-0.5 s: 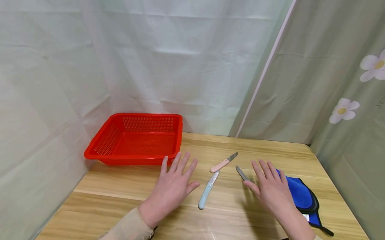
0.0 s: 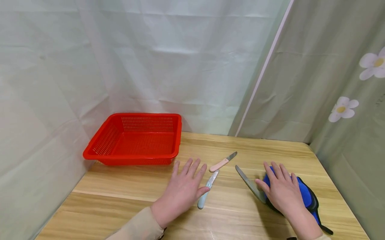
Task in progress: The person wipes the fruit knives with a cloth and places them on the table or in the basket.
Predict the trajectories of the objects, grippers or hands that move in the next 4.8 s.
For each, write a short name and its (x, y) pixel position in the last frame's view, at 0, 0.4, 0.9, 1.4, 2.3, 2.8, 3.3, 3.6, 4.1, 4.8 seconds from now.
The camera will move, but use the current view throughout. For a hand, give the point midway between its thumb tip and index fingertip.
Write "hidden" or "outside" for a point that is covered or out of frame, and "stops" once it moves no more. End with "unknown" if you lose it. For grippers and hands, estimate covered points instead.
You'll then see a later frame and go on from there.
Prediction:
light blue fruit knife: (208, 187) (208, 187) (208, 187) (208, 187) (209, 184) (207, 185) (203, 173) (200, 167) (196, 161) (196, 159)
blue cloth with black trim: (304, 197) (304, 197) (304, 197) (291, 194) (290, 195) (288, 196) (276, 190) (262, 184) (243, 175) (231, 171)
left hand: (201, 178) (206, 182) (205, 190) (204, 191) (197, 190) (195, 191) (192, 179) (190, 174) (188, 170) (186, 169)
right hand: (253, 173) (260, 173) (265, 177) (266, 179) (270, 182) (269, 181) (263, 173) (255, 167) (238, 162) (221, 164)

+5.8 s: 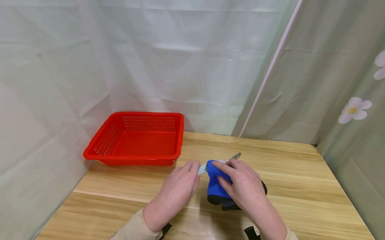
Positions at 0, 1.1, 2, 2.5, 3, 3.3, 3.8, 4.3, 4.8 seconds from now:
blue cloth with black trim: (226, 187) (233, 185) (241, 181) (240, 181) (229, 186) (227, 189) (229, 189) (233, 186) (237, 183)
right hand: (209, 172) (215, 169) (225, 165) (225, 164) (211, 172) (209, 176) (210, 175) (215, 172) (221, 168)

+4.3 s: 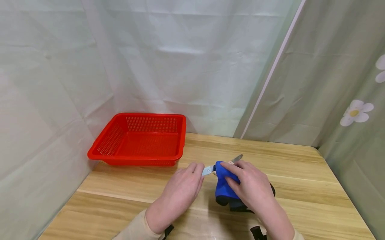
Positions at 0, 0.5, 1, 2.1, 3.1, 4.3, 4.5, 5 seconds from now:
blue cloth with black trim: (235, 187) (239, 184) (244, 183) (244, 182) (240, 185) (229, 191) (231, 190) (237, 186)
right hand: (217, 173) (223, 169) (229, 167) (230, 165) (225, 170) (211, 177) (214, 175) (221, 171)

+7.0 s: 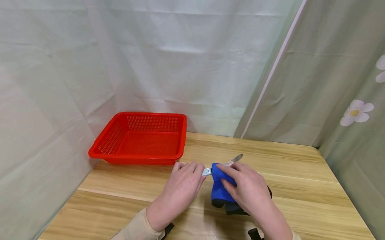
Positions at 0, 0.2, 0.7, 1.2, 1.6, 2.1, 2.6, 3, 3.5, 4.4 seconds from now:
light blue fruit knife: (205, 172) (205, 172) (205, 171) (205, 171) (204, 171) (202, 168) (195, 162) (189, 155) (183, 147) (171, 134)
blue cloth with black trim: (230, 189) (232, 187) (237, 184) (239, 183) (241, 182) (243, 181) (240, 182) (236, 181) (229, 180) (211, 181)
left hand: (197, 177) (197, 177) (196, 176) (196, 176) (196, 176) (194, 173) (186, 166) (179, 158) (172, 150) (160, 139)
right hand: (213, 175) (215, 173) (221, 169) (225, 167) (227, 166) (229, 164) (226, 165) (220, 164) (211, 164) (192, 166)

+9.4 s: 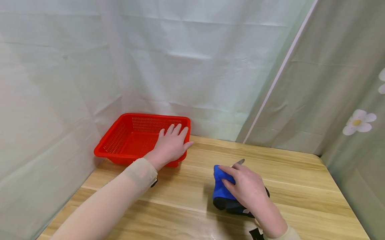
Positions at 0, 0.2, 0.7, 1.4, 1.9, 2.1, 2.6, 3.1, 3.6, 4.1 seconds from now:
blue cloth with black trim: (232, 191) (236, 192) (249, 196) (262, 198) (267, 199) (269, 199) stops
left hand: (183, 136) (189, 139) (204, 150) (220, 164) (219, 170) stops
right hand: (214, 176) (219, 176) (232, 177) (248, 179) (254, 178) (256, 178) (259, 178) stops

